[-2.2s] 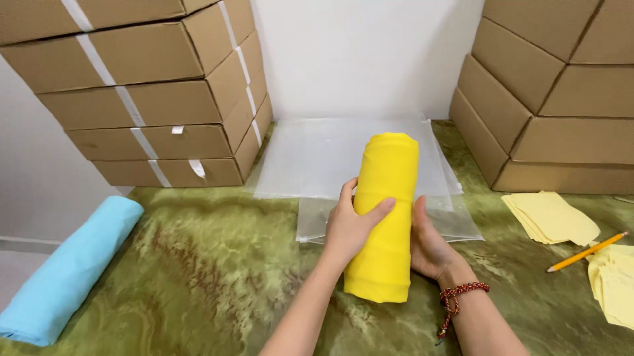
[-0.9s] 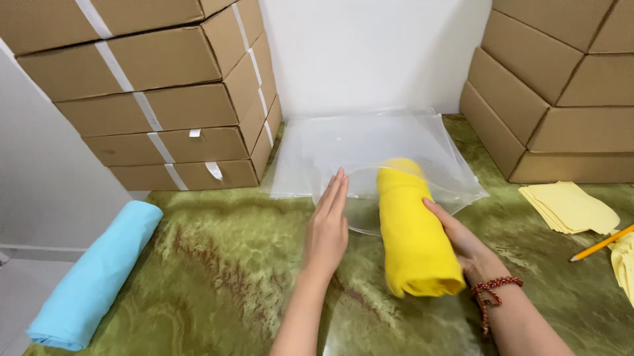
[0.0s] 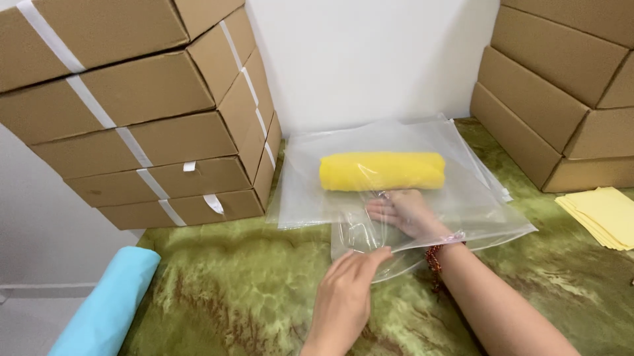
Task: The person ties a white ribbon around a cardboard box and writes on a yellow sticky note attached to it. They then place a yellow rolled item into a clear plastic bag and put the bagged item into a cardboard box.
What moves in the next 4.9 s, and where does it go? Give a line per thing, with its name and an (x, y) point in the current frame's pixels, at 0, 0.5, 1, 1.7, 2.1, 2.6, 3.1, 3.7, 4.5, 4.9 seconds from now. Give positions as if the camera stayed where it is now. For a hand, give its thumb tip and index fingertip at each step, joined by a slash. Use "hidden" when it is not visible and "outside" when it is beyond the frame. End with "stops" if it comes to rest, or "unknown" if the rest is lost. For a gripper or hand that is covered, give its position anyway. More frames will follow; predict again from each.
yellow rolled cloth: (381, 171) (375, 222) (375, 222) (369, 183) (365, 156) (376, 167) stops
clear plastic zip bag: (416, 203) (403, 221) (423, 245) (422, 244) (421, 235) (420, 236) (415, 238) (419, 251) stops
left hand: (367, 278)/(391, 254) (346, 276)/(368, 264) (346, 265)/(338, 245) (340, 284)/(316, 249) (349, 291)/(324, 252) (341, 278)/(330, 250) (349, 284)/(329, 254) (358, 302)/(316, 253) (375, 283)/(345, 249) (370, 278)/(340, 246)
right hand: (385, 198)/(374, 202) (425, 244)/(430, 204) (430, 283)/(451, 253) (380, 208)/(379, 176) (370, 184)/(375, 154) (365, 234)/(367, 208) outside (390, 180)/(397, 157) (439, 205)/(448, 191) (335, 224)/(330, 206)

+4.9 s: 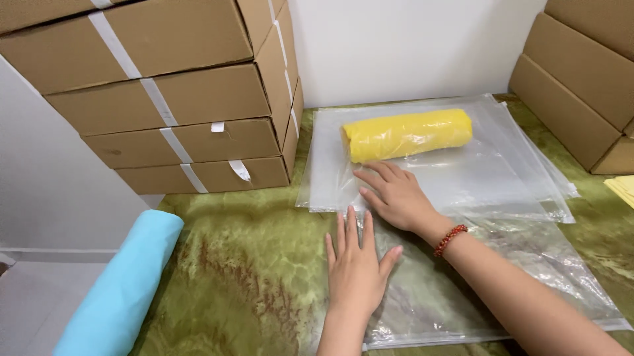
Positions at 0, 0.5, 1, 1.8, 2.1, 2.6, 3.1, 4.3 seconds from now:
left hand: (399, 247)/(366, 214) (387, 245)/(358, 215) (394, 224)/(378, 198) (397, 200)/(379, 180) (401, 199)/(375, 179) (396, 204)/(384, 191) (333, 250)/(335, 227) (377, 260)/(377, 256)
right hand: (363, 191)/(356, 173) (365, 218)/(355, 193) (480, 194)/(471, 177) (401, 199)/(396, 183) (489, 190)/(488, 168) (451, 315)/(424, 272) (431, 355)/(416, 317) (388, 278)/(383, 265)

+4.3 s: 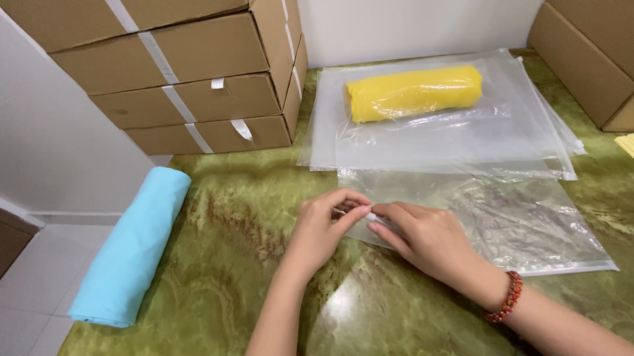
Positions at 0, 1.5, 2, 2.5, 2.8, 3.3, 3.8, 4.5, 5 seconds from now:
yellow rolled cloth: (413, 94) (413, 94) (413, 94) (413, 94) (413, 94) (420, 100) (424, 123) (436, 129) (436, 129)
clear plastic zip bag: (451, 173) (443, 163) (435, 173) (436, 170) (446, 157) (442, 94) (444, 159) (450, 164) (446, 166)
left hand: (369, 209)/(370, 205) (334, 188)/(332, 219) (322, 184)/(326, 179) (339, 156)/(341, 158) (335, 145)/(338, 148) (325, 69)/(327, 72) (355, 180)/(357, 194) (352, 188)/(347, 209) (349, 189)/(341, 209)
right hand: (380, 226)/(377, 215) outside/(616, 228) (549, 140)/(536, 147) (533, 155)/(523, 164) (561, 123)/(549, 141) (606, 62)/(587, 67) (562, 168)/(554, 182) (565, 183)/(587, 204) (562, 182)/(557, 195)

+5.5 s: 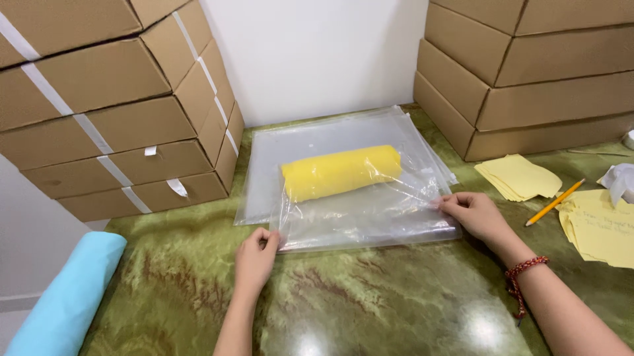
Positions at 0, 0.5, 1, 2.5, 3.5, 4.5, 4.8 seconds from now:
yellow rolled cloth: (341, 173) (341, 173) (341, 173) (348, 182) (354, 189) stops
clear plastic zip bag: (359, 203) (360, 206) (362, 209) (355, 220) (365, 227) (372, 222) (371, 219)
left hand: (276, 234)/(274, 246) (276, 237)/(277, 251) (276, 233)/(274, 251) (288, 186)/(292, 196) (288, 196)/(292, 200) (274, 203)/(273, 216) (277, 205)/(278, 218)
right hand: (440, 206)/(442, 216) (438, 204)/(444, 216) (438, 201)/(443, 217) (429, 163)/(425, 169) (420, 180)/(417, 181) (451, 173)/(447, 198) (448, 191)/(453, 213)

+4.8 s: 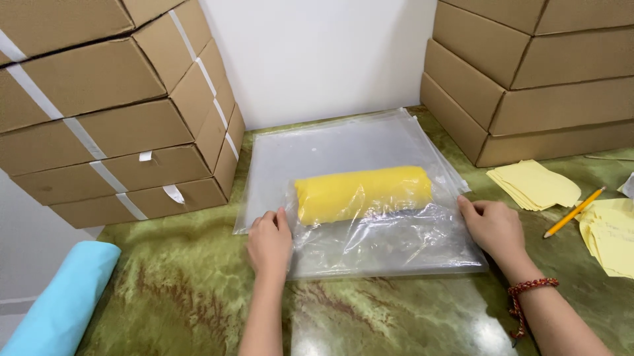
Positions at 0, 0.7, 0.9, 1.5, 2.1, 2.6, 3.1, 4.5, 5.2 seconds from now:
yellow rolled cloth: (363, 195) (371, 189) (376, 191) (373, 238) (374, 253) stops
clear plastic zip bag: (376, 224) (382, 219) (385, 224) (383, 264) (394, 290) stops
brown cardboard box with hinged lid: hidden hidden hidden hidden outside outside outside (354, 110) (371, 160)
left hand: (280, 211)/(281, 224) (293, 208)/(292, 213) (291, 213)/(285, 221) (284, 263)/(283, 266) (268, 262)/(267, 254) (401, 105)/(413, 108) (419, 85)/(430, 88) (246, 163)/(244, 151) (259, 184)/(275, 194)
right hand: (460, 198)/(465, 221) (456, 192)/(451, 197) (464, 194)/(461, 200) (466, 233)/(461, 228) (497, 259)/(481, 226) (620, 18)/outside outside (352, 177)/(311, 156) (415, 200)/(400, 175)

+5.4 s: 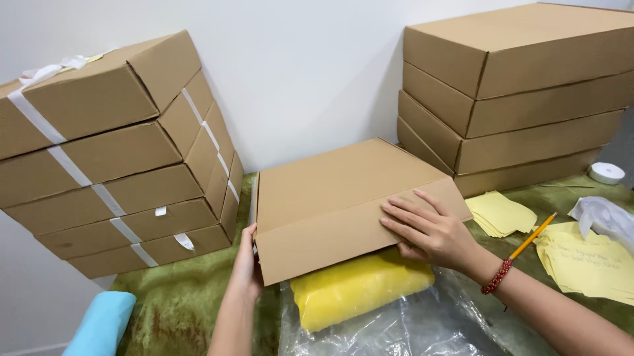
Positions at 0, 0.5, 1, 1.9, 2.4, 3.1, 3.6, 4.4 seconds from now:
brown cardboard box with hinged lid: (357, 206) (347, 210) (349, 197) (341, 177) (334, 165) (329, 156) (330, 157) (324, 174)
left hand: (256, 224)/(271, 238) (262, 233)/(247, 218) (247, 184)/(236, 186) (270, 135)/(209, 137) (263, 120)/(209, 119) (289, 130)/(279, 93) (295, 173)/(286, 148) (306, 285)/(272, 250)
right hand: (394, 235)/(381, 219) (386, 181)/(373, 173) (419, 160)/(432, 125) (427, 212)/(420, 188) (432, 210)/(425, 191) (440, 218)/(429, 197) (442, 215)/(433, 197) (448, 214)/(467, 201)

